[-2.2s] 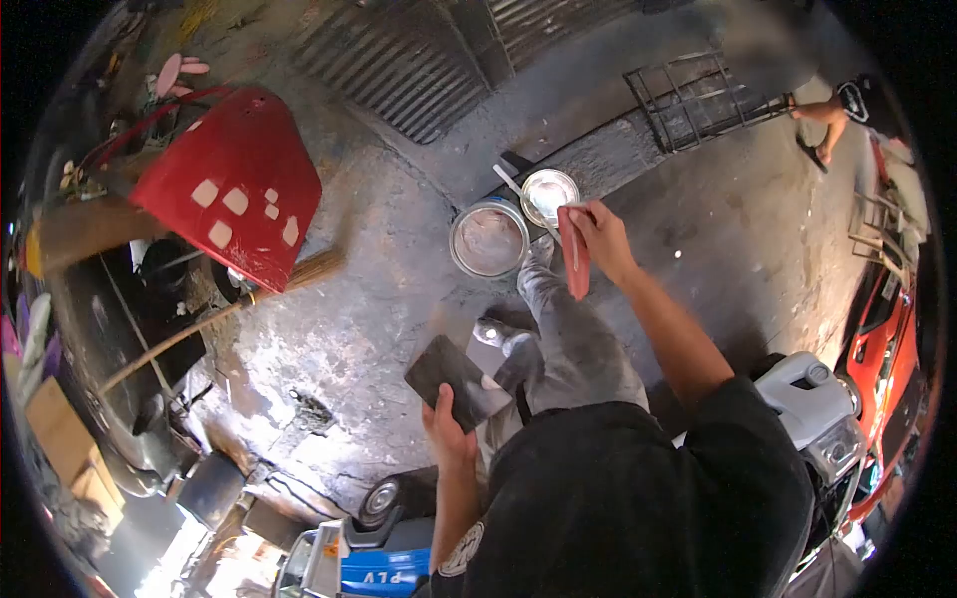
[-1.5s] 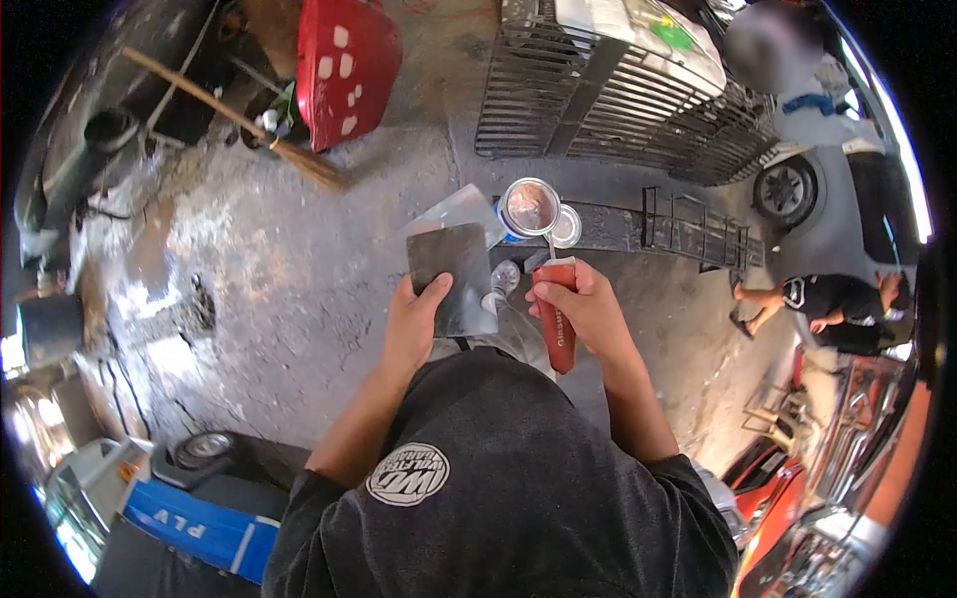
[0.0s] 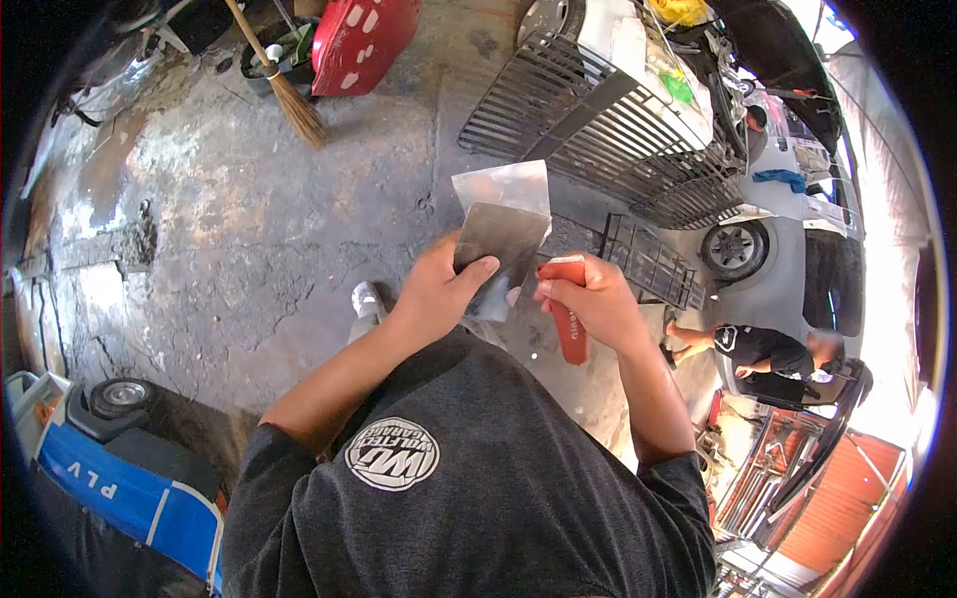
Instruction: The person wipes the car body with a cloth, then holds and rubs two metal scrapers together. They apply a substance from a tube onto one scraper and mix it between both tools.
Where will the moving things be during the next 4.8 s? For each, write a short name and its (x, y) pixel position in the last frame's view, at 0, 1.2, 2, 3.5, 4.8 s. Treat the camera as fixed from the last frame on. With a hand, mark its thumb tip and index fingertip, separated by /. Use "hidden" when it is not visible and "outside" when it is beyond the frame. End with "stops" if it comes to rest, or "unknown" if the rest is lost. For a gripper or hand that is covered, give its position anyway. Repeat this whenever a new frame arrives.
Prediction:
dark metal scraper: (498, 259) (512, 276) (505, 277) (516, 193) (603, 287)
light silver metal scraper: (504, 191) (521, 209) (524, 214) (512, 171) (649, 260)
red hardener tube: (568, 309) (589, 325) (619, 268) (531, 212) (590, 227)
left hand: (490, 261)/(488, 239) (508, 284)/(507, 253) (507, 271)/(508, 258) (521, 191)/(506, 186) (609, 273)/(608, 268)
right hand: (547, 285)/(544, 277) (551, 290)/(559, 303) (633, 276)/(636, 278) (543, 209)/(543, 209) (660, 282)/(647, 257)

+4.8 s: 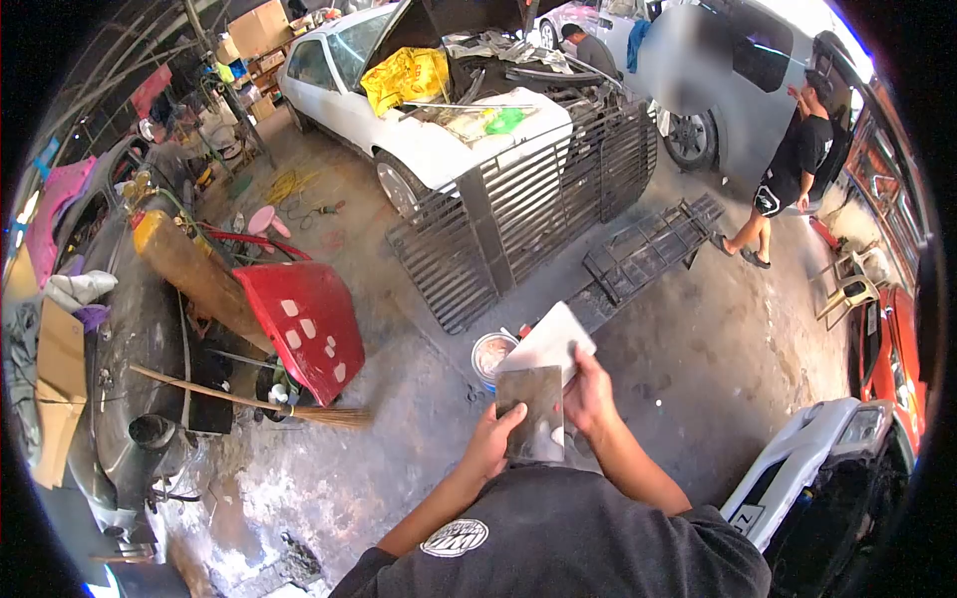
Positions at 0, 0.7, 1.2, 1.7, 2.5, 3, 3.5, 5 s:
dark metal scraper: (531, 411) (482, 382) (461, 388) (464, 409) (446, 389) (452, 406) (468, 406) (732, 338)
light silver metal scraper: (550, 347) (554, 361) (517, 426) (535, 401) (506, 429) (537, 388) (529, 399) (756, 392)
left hand: (519, 404)/(527, 391) (476, 392)/(475, 378) (460, 398)/(455, 386) (459, 409)/(456, 392) (447, 400)/(440, 388) (448, 409)/(445, 391) (461, 409)/(456, 392) (733, 350)/(723, 333)
right hand: (579, 345)/(555, 338) (564, 390)/(540, 366) (527, 454)/(501, 443) (544, 428)/(518, 417) (520, 460)/(488, 453) (545, 419)/(515, 409) (538, 437)/(508, 426) (754, 415)/(747, 399)

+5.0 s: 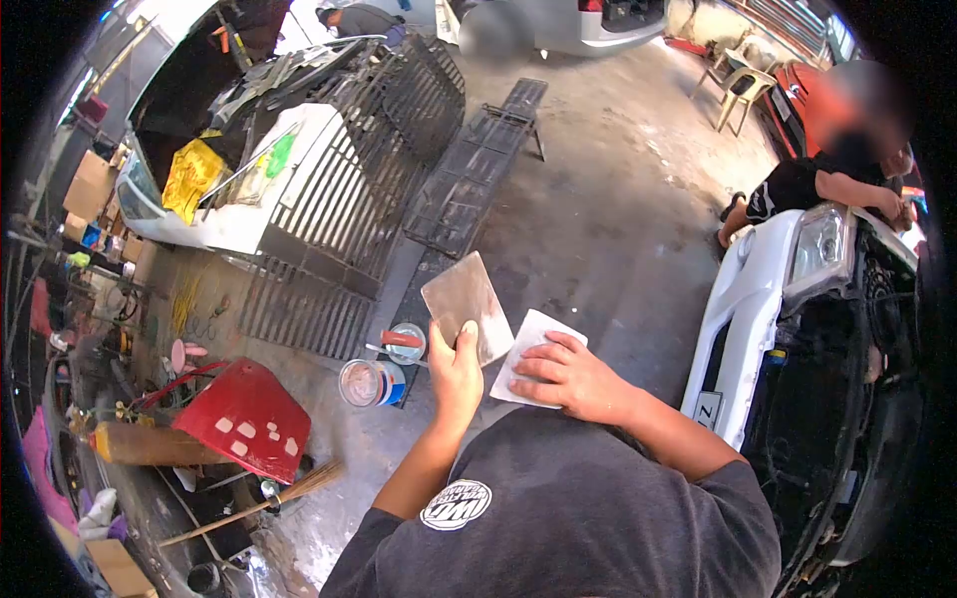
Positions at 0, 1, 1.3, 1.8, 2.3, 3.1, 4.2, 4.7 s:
dark metal scraper: (467, 308) (585, 133) (565, 82) (562, 53) (567, 63) (562, 65) (544, 60) (548, 60)
light silver metal scraper: (537, 357) (630, 130) (595, 109) (600, 73) (610, 65) (589, 90) (578, 77) (584, 70)
left hand: (468, 326)/(453, 306) (582, 133)/(579, 128) (564, 82)/(560, 83) (558, 50)/(555, 49) (564, 61)/(564, 61) (555, 66)/(555, 64) (544, 62)/(540, 64) (548, 59)/(543, 58)
right hand: (550, 387)/(517, 378) (638, 153)/(614, 135) (601, 127)/(579, 111) (609, 99)/(591, 71) (616, 53)/(619, 59) (595, 77)/(593, 79) (586, 91)/(567, 79) (592, 91)/(576, 72)

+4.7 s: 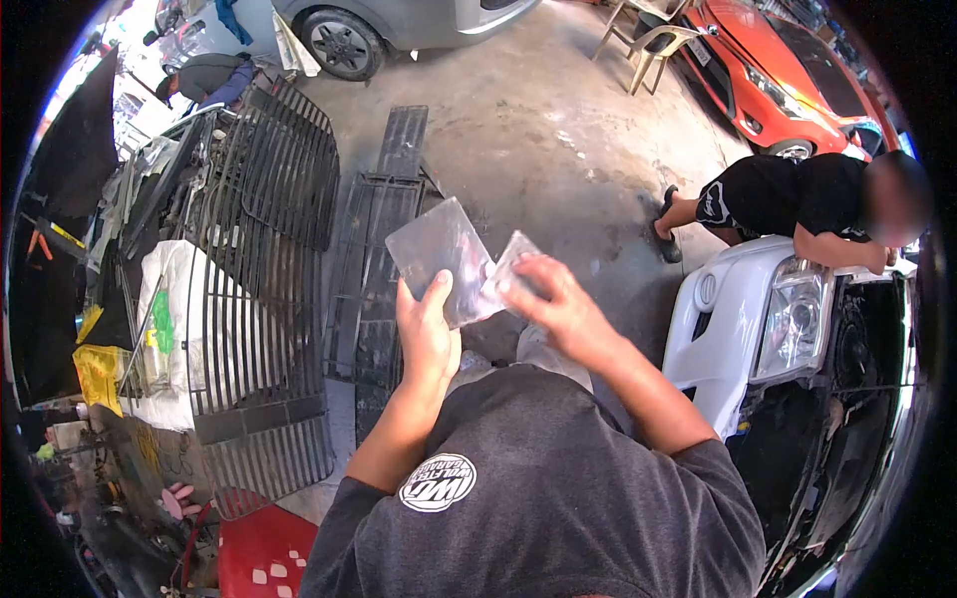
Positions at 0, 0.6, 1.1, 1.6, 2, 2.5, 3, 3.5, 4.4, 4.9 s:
dark metal scraper: (446, 263) (472, 260) (507, 208) (601, 154) (651, 102) (653, 66) (641, 22) (654, 15) (763, 56) (789, 78)
light silver metal scraper: (514, 269) (557, 253) (561, 248) (651, 154) (705, 150) (689, 110) (692, 40) (681, 26) (773, 64) (806, 99)
left hand: (447, 274)/(434, 250) (469, 268)/(460, 249) (507, 219)/(496, 199) (602, 160)/(588, 150) (656, 110)/(640, 99) (652, 65)/(653, 69) (637, 19)/(638, 22) (657, 10)/(647, 14) (763, 55)/(760, 55) (789, 76)/(788, 76)
right hand: (534, 316)/(503, 295) (566, 301)/(531, 281) (576, 292)/(553, 262) (656, 187)/(638, 158) (704, 178)/(698, 148) (692, 123)/(690, 102) (698, 48)/(699, 39) (682, 42)/(679, 17) (770, 69)/(770, 58) (799, 97)/(798, 89)

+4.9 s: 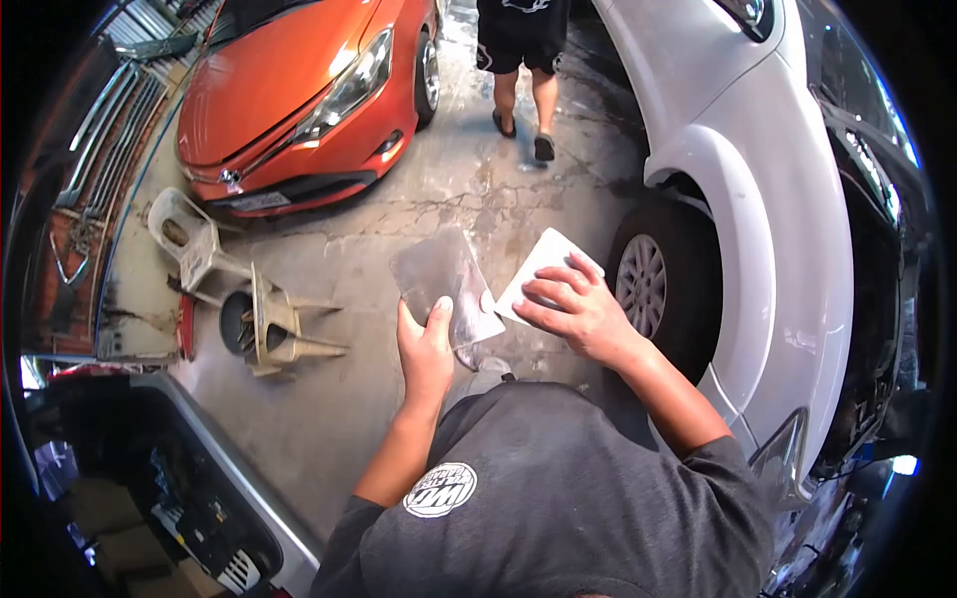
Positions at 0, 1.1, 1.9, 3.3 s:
dark metal scraper: (447, 287) (507, 28) outside outside
light silver metal scraper: (547, 278) (559, 28) outside outside
left hand: (445, 299)/(435, 282) (506, 28)/(495, 26) outside outside
right hand: (546, 326)/(515, 310) (567, 45)/(549, 32) outside outside

